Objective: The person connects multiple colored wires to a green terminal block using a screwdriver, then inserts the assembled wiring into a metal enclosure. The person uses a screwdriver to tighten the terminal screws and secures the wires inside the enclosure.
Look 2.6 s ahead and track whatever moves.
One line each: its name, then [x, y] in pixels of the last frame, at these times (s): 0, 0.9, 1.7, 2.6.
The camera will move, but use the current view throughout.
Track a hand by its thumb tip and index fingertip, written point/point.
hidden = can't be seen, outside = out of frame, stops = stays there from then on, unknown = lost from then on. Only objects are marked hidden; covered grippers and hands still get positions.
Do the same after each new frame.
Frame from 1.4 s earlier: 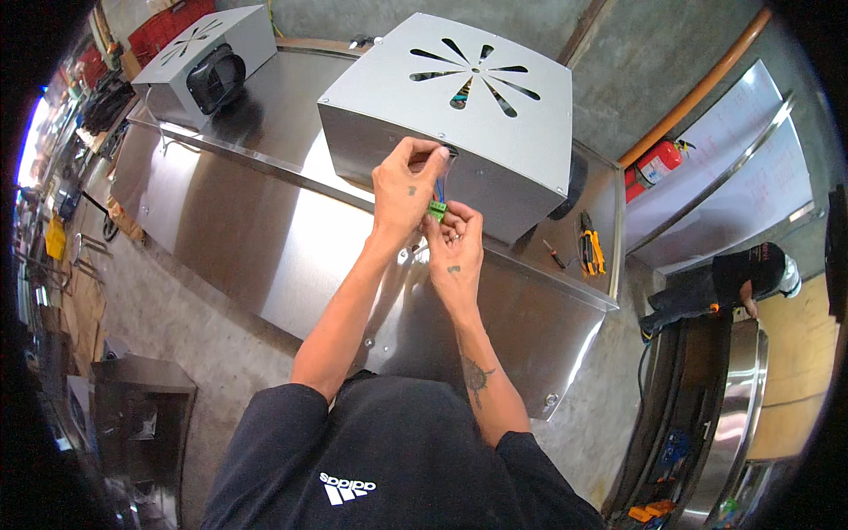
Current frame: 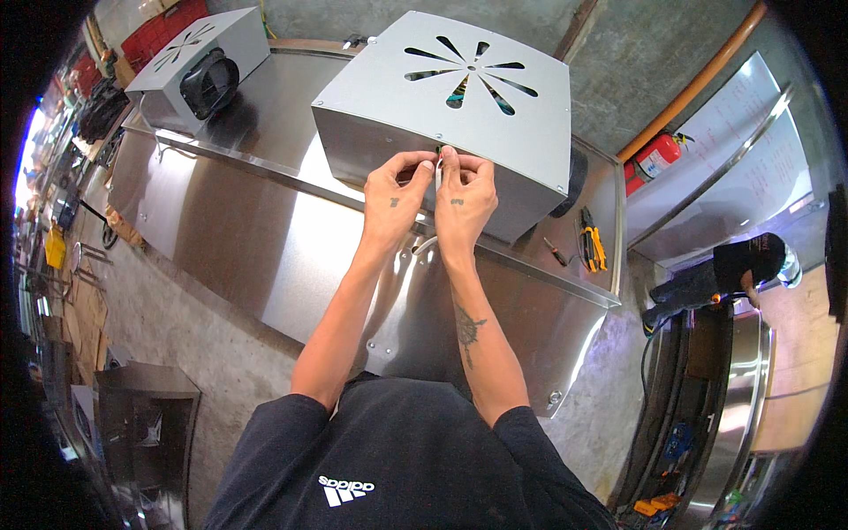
gray cable with green terminal block: [437, 179] [433, 160] [433, 184] [402, 192]
yellow-handled pliers: [592, 241] [592, 241] [594, 233] [598, 217]
left hand: [426, 164]/[430, 156] [434, 155]/[431, 146] [433, 167]/[429, 146] [394, 313]/[390, 299]
right hand: [451, 150]/[452, 164] [438, 162]/[447, 170] [581, 259]/[588, 248] [580, 253]/[588, 241]

